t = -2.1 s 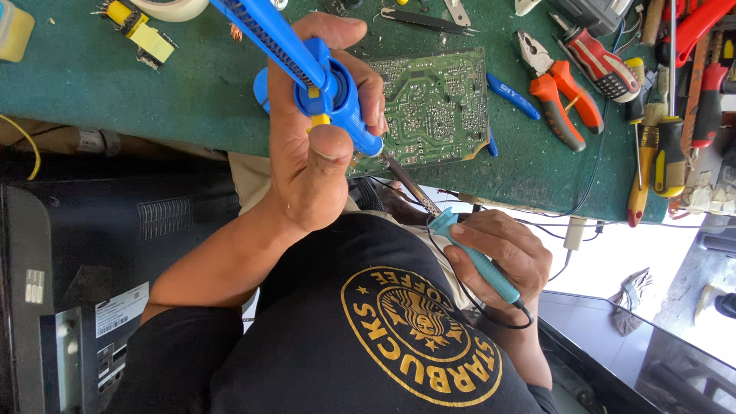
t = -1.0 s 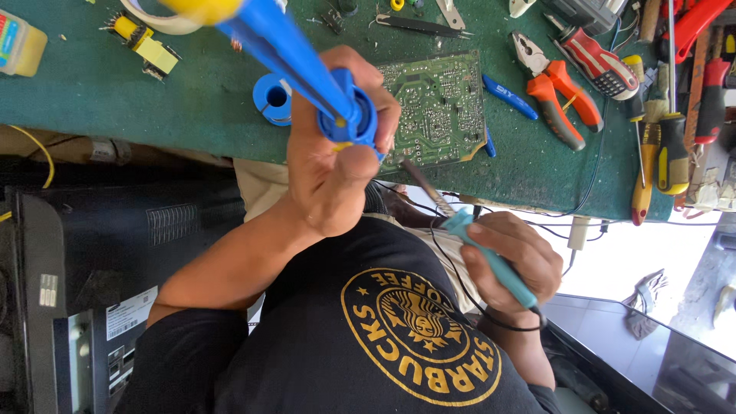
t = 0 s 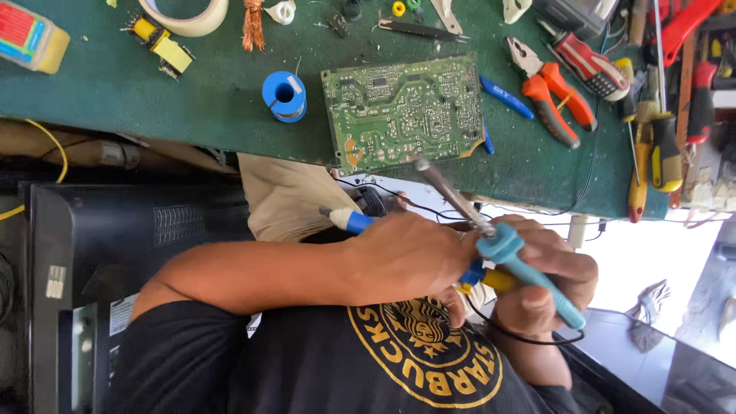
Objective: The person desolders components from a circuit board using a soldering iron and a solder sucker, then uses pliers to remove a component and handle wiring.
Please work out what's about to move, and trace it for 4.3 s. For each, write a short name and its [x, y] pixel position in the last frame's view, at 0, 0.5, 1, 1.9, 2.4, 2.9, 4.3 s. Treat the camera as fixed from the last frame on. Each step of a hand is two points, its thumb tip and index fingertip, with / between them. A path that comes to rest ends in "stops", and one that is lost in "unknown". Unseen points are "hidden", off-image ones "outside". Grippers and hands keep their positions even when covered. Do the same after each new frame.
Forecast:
blue and yellow solder sucker: [466, 270] [235, 103] [297, 145] [295, 148] [297, 149] [305, 149] [321, 144]
teal-handled soldering iron: [499, 244] [553, 225] [491, 176] [465, 218] [451, 217] stops
blue spool of solder wire: [284, 97] [284, 97] [346, 180] [335, 157] [335, 157] [339, 156] [351, 155]
left hand: [458, 327]/[468, 248] [294, 138]/[248, 88] [345, 198]/[336, 144] [342, 180]/[308, 130] [342, 183]/[308, 132] [347, 183]/[308, 126] [357, 180]/[327, 120]
right hand: [539, 292]/[533, 259] [580, 252]/[577, 240] [465, 226]/[485, 202] [466, 236]/[483, 227] [452, 232]/[466, 227] [451, 235]/[464, 226] [447, 238]/[461, 225]

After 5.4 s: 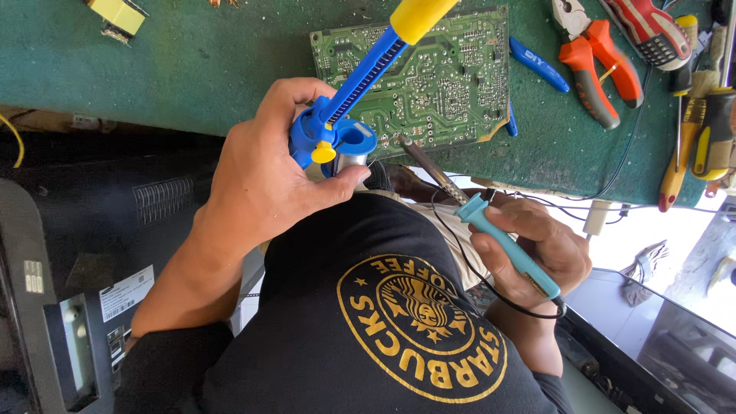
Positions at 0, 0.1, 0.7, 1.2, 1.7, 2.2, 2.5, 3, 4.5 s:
blue and yellow solder sucker: [319, 130] [319, 130] [249, 116] [227, 98] [211, 95] [208, 86] [222, 84] [183, 81] [297, 86]
blue spool of solder wire: [351, 149] [351, 149] [296, 123] [272, 107] [260, 103] [249, 87] [250, 78] [242, 79] [242, 79]
left hand: [362, 174]/[324, 103] [361, 174]/[324, 102] [314, 149]/[247, 81] [288, 130]/[226, 74] [277, 126]/[213, 66] [271, 107]/[198, 62] [265, 99]/[210, 61] [259, 101]/[180, 50] [292, 176]/[325, 26]
right hand: [474, 236]/[495, 218] [477, 233]/[496, 214] [479, 238]/[501, 211] [496, 225]/[506, 203] [501, 217]/[508, 201] [497, 219]/[508, 201] [495, 221]/[507, 202] [493, 222]/[506, 203] [485, 228]/[500, 210]

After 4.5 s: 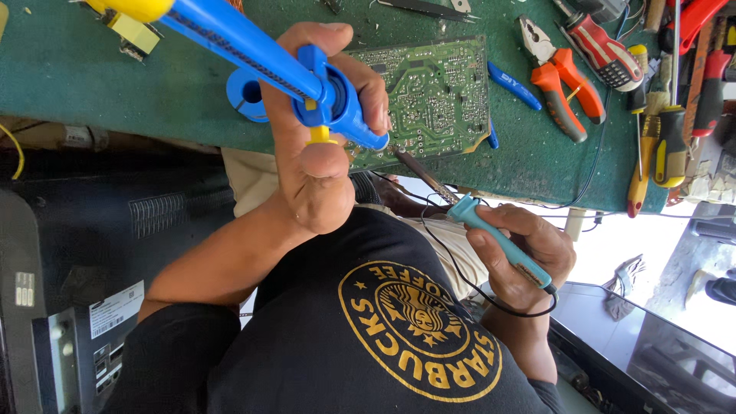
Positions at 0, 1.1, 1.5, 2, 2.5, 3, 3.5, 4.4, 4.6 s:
blue and yellow solder sucker: [320, 92] [331, 84] [338, 85] [352, 90] [292, 81] [427, 257] [462, 268] [199, 107] [249, 144]
teal-handled soldering iron: [465, 209] [462, 210] [462, 211] [463, 210] [537, 201] [576, 224] [517, 241] [554, 206] [524, 221]
blue spool of solder wire: [248, 93] [248, 93] [248, 93] [248, 93] [248, 93] [248, 93] [248, 93] [257, 112] [306, 169]
left hand: [318, 164]/[341, 46] [331, 155]/[351, 37] [341, 154]/[357, 36] [357, 160]/[372, 45] [332, 166]/[324, 30] [422, 325]/[404, 236] [455, 340]/[466, 230] [271, 135]/[218, 78] [319, 197]/[292, 123]
right hand: [475, 231]/[487, 215] [471, 235]/[484, 217] [471, 233]/[483, 217] [471, 231]/[482, 215] [571, 238]/[566, 216] [586, 219]/[616, 234] [557, 292]/[555, 248] [588, 226]/[573, 211] [544, 242]/[542, 233]

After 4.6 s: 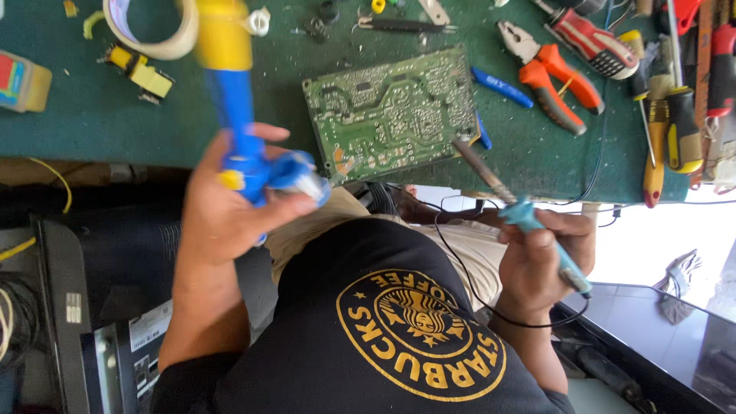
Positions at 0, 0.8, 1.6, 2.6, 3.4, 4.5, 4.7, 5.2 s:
blue and yellow solder sucker: [245, 161] [319, 167] [319, 165] [329, 156] [244, 103] [277, 124] [284, 124] [295, 124]
teal-handled soldering iron: [520, 214] [454, 226] stops
blue spool of solder wire: [299, 179] [346, 179] [348, 176] [355, 169] [272, 111] hidden hidden hidden
left hand: [312, 204]/[283, 139] [358, 205]/[325, 141] [358, 202]/[326, 139] [365, 194]/[331, 129] [296, 133]/[233, 79] [260, 194]/[294, 76] [271, 194]/[302, 79] [298, 158]/[312, 81]
right hand: [540, 233]/[541, 225] [464, 240]/[471, 230] stops

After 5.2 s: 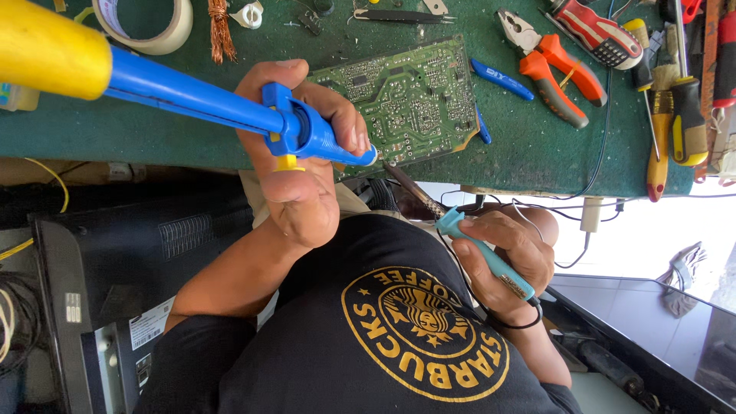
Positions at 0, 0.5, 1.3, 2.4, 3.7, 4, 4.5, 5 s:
blue and yellow solder sucker: [285, 123] [294, 124] [343, 142] [454, 263] [196, 60] [180, 122] stops
teal-handled soldering iron: [452, 222] [451, 223] [467, 223] [615, 233] [516, 175] [473, 134] [474, 160] [490, 86]
green circuit board: [396, 108] [396, 108] [396, 108] [396, 108] [396, 108] [396, 108] [383, 134] [378, 103]
left hand: [288, 157]/[303, 78] [317, 158]/[311, 80] [351, 191]/[363, 109] [466, 314]/[465, 237] [205, 61]/[182, 43] [327, 182]/[324, 173] [337, 210]/[331, 202] [336, 195]/[297, 191]
right hand: [461, 239]/[468, 230] [461, 240]/[469, 231] [478, 244]/[488, 232] [674, 293]/[649, 254] [487, 216]/[509, 195] [436, 164]/[457, 158] [431, 180]/[456, 185] [424, 135]/[471, 118]

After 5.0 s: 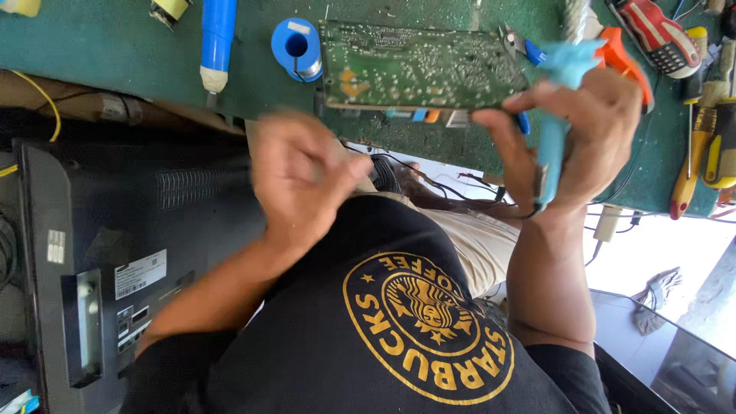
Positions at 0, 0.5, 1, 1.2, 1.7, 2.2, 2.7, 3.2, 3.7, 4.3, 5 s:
teal-handled soldering iron: [567, 61] [484, 168] [484, 170] [485, 170] [574, 62] [563, 33] [545, 45] [506, 156] [483, 172] [481, 182] [486, 193]
green circuit board: [422, 69] [410, 109] [410, 108] [410, 112] [416, 69] [414, 63] [415, 57] [411, 93] [408, 103] [411, 110] [401, 115]
left hand: [369, 161]/[329, 150] [386, 188]/[369, 186] [379, 182]/[373, 183] [376, 182]/[372, 184] [383, 130]/[312, 114] [373, 88]/[367, 74] [334, 73]/[332, 48] [369, 163]/[369, 158] [379, 184]/[371, 176] [378, 181]/[376, 180] [384, 202]/[367, 182]
right hand: [477, 108]/[537, 95] [441, 176]/[458, 191] [443, 177]/[463, 192] [442, 177]/[463, 192] [482, 97]/[539, 107] [477, 73]/[539, 73] [464, 76]/[527, 80] [453, 160]/[481, 181] [442, 180]/[458, 191] [435, 191]/[456, 201] [438, 195]/[459, 211]

